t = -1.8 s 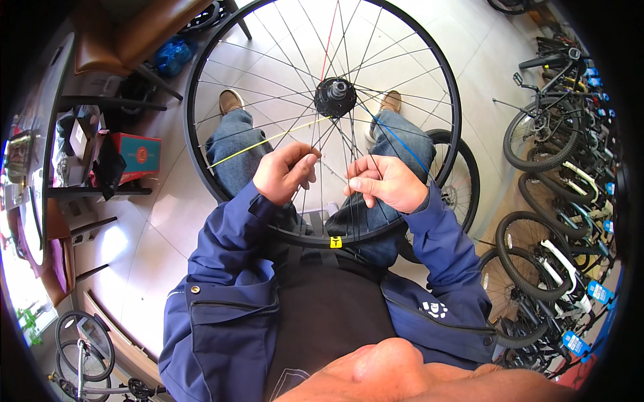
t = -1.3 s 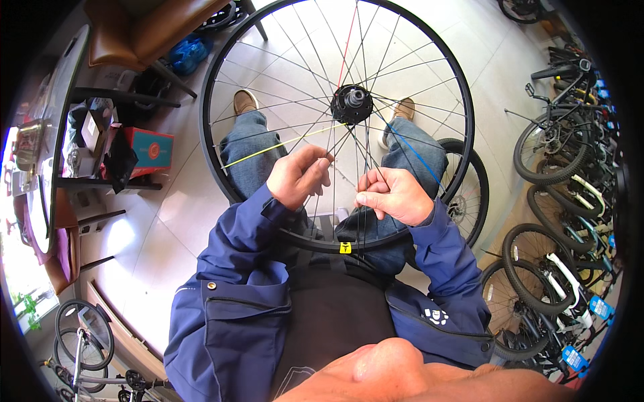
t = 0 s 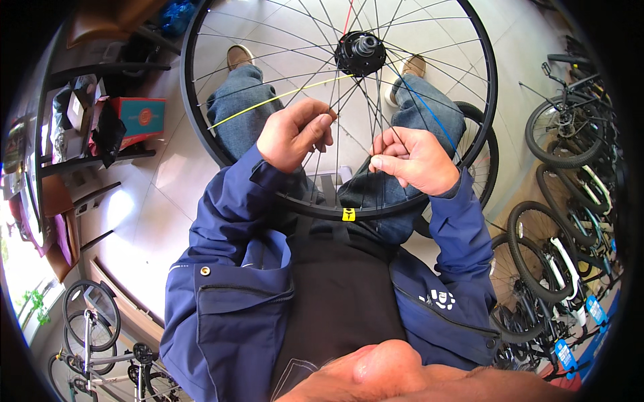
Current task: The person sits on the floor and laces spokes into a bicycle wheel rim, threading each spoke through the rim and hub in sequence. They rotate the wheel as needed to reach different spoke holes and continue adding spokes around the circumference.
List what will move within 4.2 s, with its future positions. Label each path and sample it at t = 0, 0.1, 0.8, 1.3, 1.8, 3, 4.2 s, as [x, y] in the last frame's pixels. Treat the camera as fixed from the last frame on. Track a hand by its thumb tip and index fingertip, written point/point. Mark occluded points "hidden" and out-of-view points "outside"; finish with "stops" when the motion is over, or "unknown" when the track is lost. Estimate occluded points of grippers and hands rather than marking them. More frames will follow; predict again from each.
thin black spoke: [391, 129] [398, 127] [407, 128] [389, 126] [396, 133] [402, 141] [402, 151]
left hand: [326, 116]/[333, 118] [325, 117]/[333, 119] [324, 119]/[331, 120] [326, 121]/[329, 114] [350, 152]/[369, 146] [360, 153]/[363, 144] [360, 149]/[369, 136]
right hand: [376, 160]/[375, 155] [383, 159]/[381, 153] [389, 155]/[388, 153] [375, 151]/[374, 144] [383, 156]/[382, 148] [403, 155]/[401, 155] [385, 177]/[377, 182]

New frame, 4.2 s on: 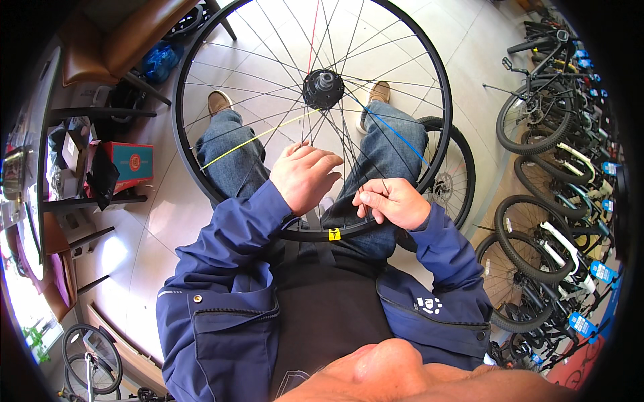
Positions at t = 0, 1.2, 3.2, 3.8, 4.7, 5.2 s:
left hand: [335, 175]/[341, 162] [341, 192]/[353, 187] stops
right hand: [360, 197]/[354, 203] [384, 194]/[384, 190] [382, 205]/[381, 195] [381, 214]/[371, 197] [400, 203]/[404, 189] [385, 197]/[386, 187]

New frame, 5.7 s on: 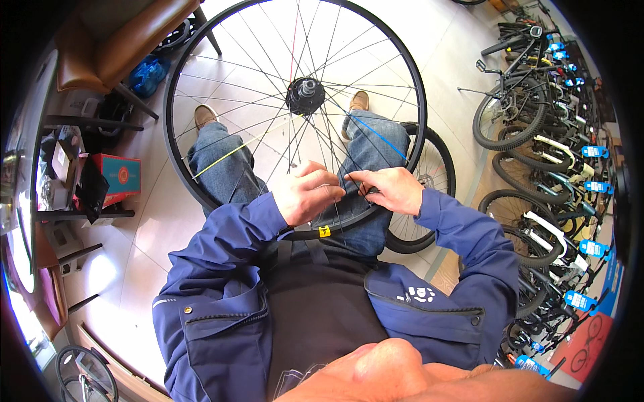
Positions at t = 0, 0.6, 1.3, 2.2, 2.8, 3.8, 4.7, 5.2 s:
left hand: [329, 199]/[341, 192] [327, 198]/[339, 189] [325, 198]/[335, 187] [322, 197]/[335, 187] [324, 197]/[336, 188] [328, 195]/[331, 179] [328, 186]/[327, 179] [329, 183]/[328, 179]
right hand: [369, 197]/[351, 176] [352, 195]/[354, 180] [343, 197]/[349, 189] [372, 184]/[368, 177] [346, 196]/[351, 193] [343, 190]/[347, 188] [355, 184]/[350, 175] [342, 195]/[351, 192]

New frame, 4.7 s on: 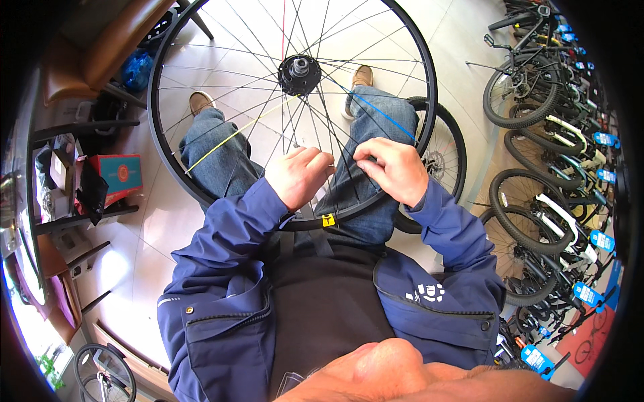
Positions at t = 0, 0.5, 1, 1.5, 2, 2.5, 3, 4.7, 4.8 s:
right hand: [360, 168]/[354, 158] [347, 179]/[357, 175] [352, 173]/[358, 169] [349, 173]/[354, 167] [349, 178]/[356, 171] [349, 176]/[355, 172] [348, 179]/[355, 173] [346, 128]/[348, 130] [345, 128]/[348, 130]

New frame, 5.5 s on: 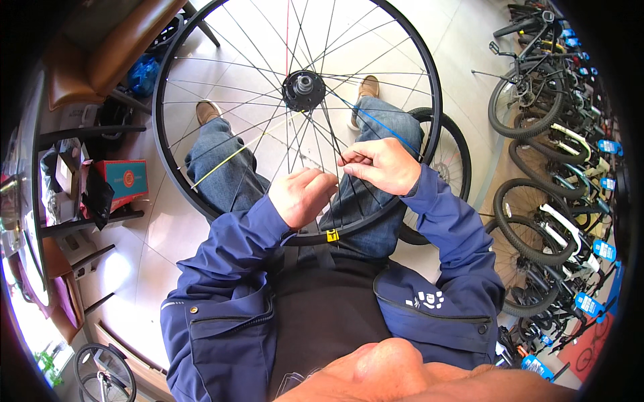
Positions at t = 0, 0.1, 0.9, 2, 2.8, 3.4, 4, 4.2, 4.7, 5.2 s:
thin black spoke: [338, 156] [338, 156] [339, 162] [342, 159] [334, 148] [337, 152] [323, 172] [323, 173] [327, 168] [336, 156]
left hand: [331, 191]/[334, 183] [331, 190]/[334, 183] [336, 190]/[347, 178] [341, 190]/[334, 184] [341, 183]/[345, 175] [352, 196]/[342, 172] [327, 199]/[325, 176] [324, 199]/[319, 176] [321, 191]/[318, 169] [322, 182]/[326, 167]
right hand: [347, 164]/[341, 161] [347, 166]/[342, 161] [368, 196]/[368, 191] [360, 194]/[365, 192] [355, 196]/[358, 191] [361, 199]/[363, 193] [336, 217]/[331, 209] [337, 220]/[332, 210] [330, 200]/[343, 196] [363, 153]/[363, 150]

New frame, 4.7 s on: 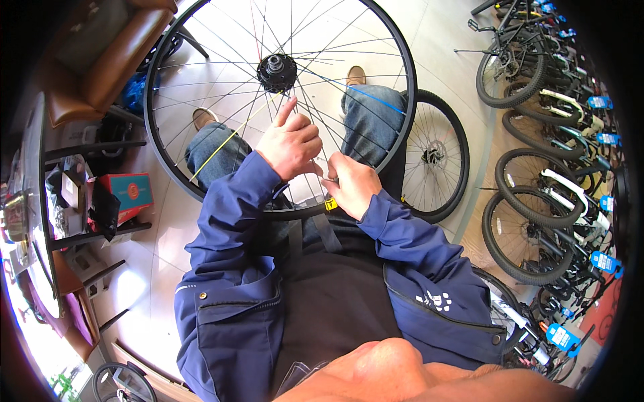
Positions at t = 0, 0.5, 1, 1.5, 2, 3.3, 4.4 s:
thin black spoke: [318, 149] [325, 135] [319, 128] [324, 132] [325, 133] [328, 141] [328, 141]
left hand: [316, 172]/[310, 150] [315, 163]/[317, 147] [289, 129]/[295, 122] [300, 132]/[304, 119] [299, 134]/[305, 123] [296, 135]/[304, 126] [295, 139]/[304, 129]
right hand: [325, 180]/[337, 173] [350, 128]/[350, 126] [307, 86]/[303, 81] [296, 91]/[290, 95] [298, 92]/[293, 98] [312, 105]/[304, 108] [309, 109]/[314, 116]

